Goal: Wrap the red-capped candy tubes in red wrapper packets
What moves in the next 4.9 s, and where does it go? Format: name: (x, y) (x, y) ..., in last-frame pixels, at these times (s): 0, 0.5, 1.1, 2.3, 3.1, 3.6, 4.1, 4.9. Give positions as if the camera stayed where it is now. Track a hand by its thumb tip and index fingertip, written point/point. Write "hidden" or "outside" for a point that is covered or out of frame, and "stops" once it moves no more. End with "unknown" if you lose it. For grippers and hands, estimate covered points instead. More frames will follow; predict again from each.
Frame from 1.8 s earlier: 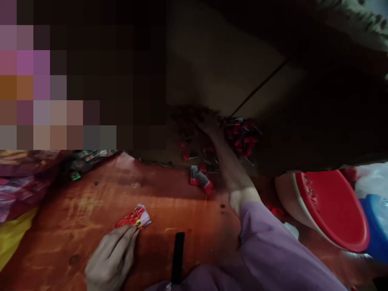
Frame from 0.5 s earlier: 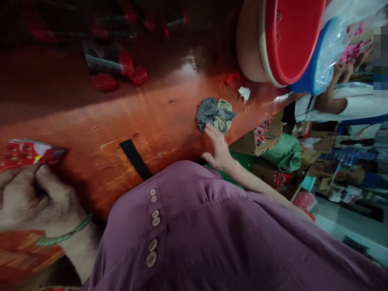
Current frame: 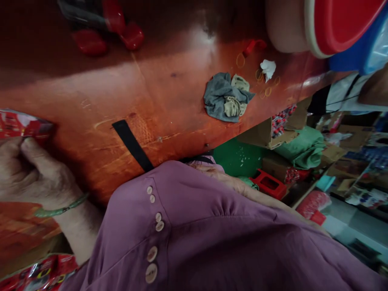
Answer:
red-capped candy tube: hidden hidden hidden hidden (82, 45) (97, 96) (120, 87) (101, 66)
red wrapper packet: hidden hidden (16, 125) (7, 130) outside (55, 133) (77, 134) (80, 131)
right hand: (202, 182)/(187, 182) (203, 143)/(200, 137) (242, 30)/(234, 31) (98, 29)/outside (77, 60)/outside (89, 107)/(106, 77) (121, 101)/(133, 79) (105, 88)/(112, 70)

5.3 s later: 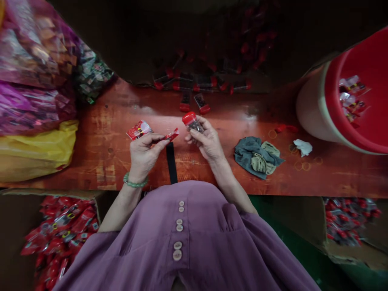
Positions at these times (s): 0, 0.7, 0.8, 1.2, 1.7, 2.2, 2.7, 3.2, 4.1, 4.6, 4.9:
red-capped candy tube: (193, 124) (184, 139) (184, 141) (185, 145) (182, 146) (176, 141) (169, 138) (167, 137) (165, 137) (165, 134) (168, 135)
red wrapper packet: (172, 135) (171, 141) (172, 142) (171, 149) (170, 150) (157, 136) (153, 133) (150, 127) (150, 126) (153, 126) (154, 129)
left hand: (168, 141)/(165, 138) (164, 142)/(165, 143) (165, 143)/(166, 143) (176, 151)/(178, 148) (179, 151)/(180, 150) (163, 140)/(167, 140) (162, 135)/(165, 138) (161, 131)/(163, 135) (157, 130)/(160, 128) (157, 130)/(166, 126) (157, 129)/(166, 129)
right hand: (191, 130)/(193, 118) (184, 142)/(177, 137) (184, 143)/(177, 138) (183, 148)/(177, 144) (178, 150)/(171, 147) (173, 142)/(169, 135) (167, 143)/(166, 134) (169, 142)/(169, 141) (168, 143)/(167, 142) (169, 141)/(167, 141) (169, 141)/(169, 134)

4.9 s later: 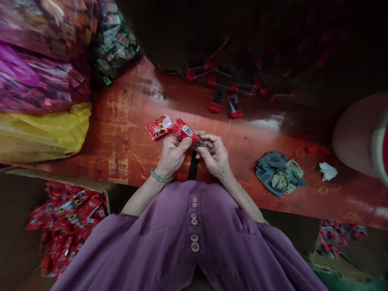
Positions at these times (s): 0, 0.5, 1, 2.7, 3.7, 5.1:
red-capped candy tube: (234, 106) (234, 106) (234, 106) (234, 106) (235, 104) (217, 148)
left hand: (193, 137)/(198, 135) (196, 143)/(202, 142) (197, 144)/(203, 144) (179, 180)/(182, 159) (227, 151)/(230, 149) (165, 127)/(162, 127)
right hand: (197, 148)/(198, 139) (195, 154)/(200, 142) (199, 152)/(203, 145) (276, 176)/(282, 163) (248, 122)/(233, 109) (223, 144)/(215, 134)

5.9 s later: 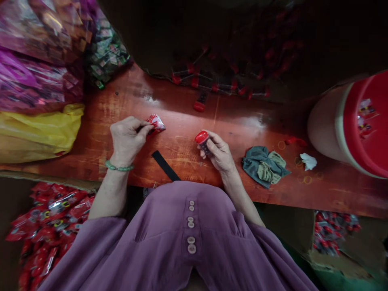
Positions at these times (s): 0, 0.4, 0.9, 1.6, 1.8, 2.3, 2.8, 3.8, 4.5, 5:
red-capped candy tube: (205, 143) (198, 155) (193, 155) (187, 148) (179, 145) (182, 139) (177, 138) (130, 151) hidden hidden
red-capped candy tube: (201, 101) (201, 101) (201, 101) (201, 101) (201, 101) (201, 101) (201, 101) (201, 101) (198, 103) (193, 123)
red wrapper packet: (155, 122) (179, 146) (183, 157) (177, 143) (172, 140) (173, 135) (165, 132) (126, 151) hidden hidden
stack of red wrapper packets: (156, 124) (156, 124) (156, 124) (156, 124) (156, 124) (156, 124) (156, 124) (156, 124) (149, 121) (146, 118)
black strip: (166, 166) (166, 166) (166, 166) (166, 166) (166, 166) (166, 166) (166, 166) (175, 155) (178, 156) (178, 156)
left hand: (153, 124)/(152, 127) (178, 149)/(179, 147) (182, 160)/(186, 156) (176, 155)/(172, 131) (177, 144)/(180, 151) (182, 139)/(185, 146) (180, 137)/(184, 135) (142, 160)/(145, 153) (158, 134)/(155, 117) (154, 129)/(159, 125)
right hand: (207, 140)/(201, 132) (200, 145)/(193, 147) (191, 149)/(186, 150) (196, 143)/(188, 142) (191, 146)/(181, 142) (184, 146)/(183, 135) (181, 150)/(186, 140) (166, 160)/(173, 150) (204, 109)/(195, 101) (190, 122)/(190, 119)

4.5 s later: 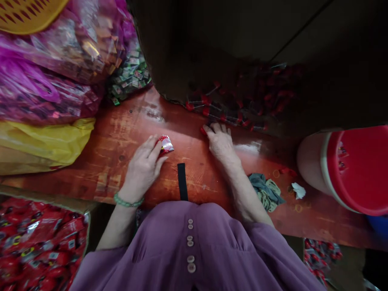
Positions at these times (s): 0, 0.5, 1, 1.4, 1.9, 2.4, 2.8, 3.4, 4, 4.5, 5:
red-capped candy tube: (206, 129) (200, 147) (203, 153) (198, 160) (207, 175) (204, 180) (203, 180) (197, 170) (191, 164) (189, 163) (189, 160)
red wrapper packet: hidden (160, 141) (164, 142) (167, 148) (187, 165) (190, 175) (193, 177) (187, 159) (176, 151) (172, 152) (170, 145)
left hand: (172, 159)/(169, 142) (164, 151)/(169, 147) (166, 146)/(164, 149) (174, 152)/(177, 151) (188, 168)/(189, 168) (191, 181)/(193, 180) (193, 184)/(195, 180) (186, 172)/(182, 149) (184, 159)/(184, 158) (187, 159)/(188, 156) (182, 152)/(184, 147)
right hand: (211, 136)/(203, 127) (198, 147)/(197, 142) (200, 152)/(200, 146) (195, 160)/(195, 152) (206, 168)/(203, 165) (197, 171)/(192, 171) (195, 171)/(194, 174) (200, 160)/(197, 163) (192, 171)/(190, 161) (190, 171)/(188, 162) (186, 166)/(186, 156)

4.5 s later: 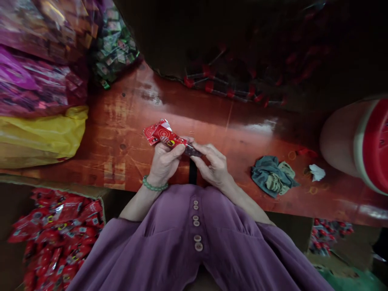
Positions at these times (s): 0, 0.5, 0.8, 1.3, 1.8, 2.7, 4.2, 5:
red-capped candy tube: (190, 150) (189, 146) (188, 143) (184, 147) (149, 165) hidden hidden hidden
red-capped candy tube: hidden hidden hidden hidden hidden (173, 140) (203, 138) (203, 163)
red wrapper packet: (170, 138) (168, 131) (172, 130) (174, 139) (142, 164) hidden hidden hidden
red wrapper packet: hidden hidden hidden hidden hidden hidden (170, 138) (187, 159)
stack of red wrapper packets: (156, 132) (156, 132) (156, 132) (156, 132) (156, 132) hidden (171, 140) (168, 141)
left hand: (187, 145)/(189, 141) (180, 137)/(184, 132) (189, 137)/(188, 135) (176, 142)/(181, 138) (153, 171)/(155, 166) (163, 153)/(173, 143) (164, 146)/(169, 140) (179, 160)/(184, 160)
right hand: (192, 158)/(189, 148) (188, 152)/(187, 141) (190, 150)/(188, 140) (184, 154)/(184, 142) (170, 176)/(169, 160) (175, 150)/(167, 142) (204, 142)/(198, 133) (204, 156)/(198, 156)

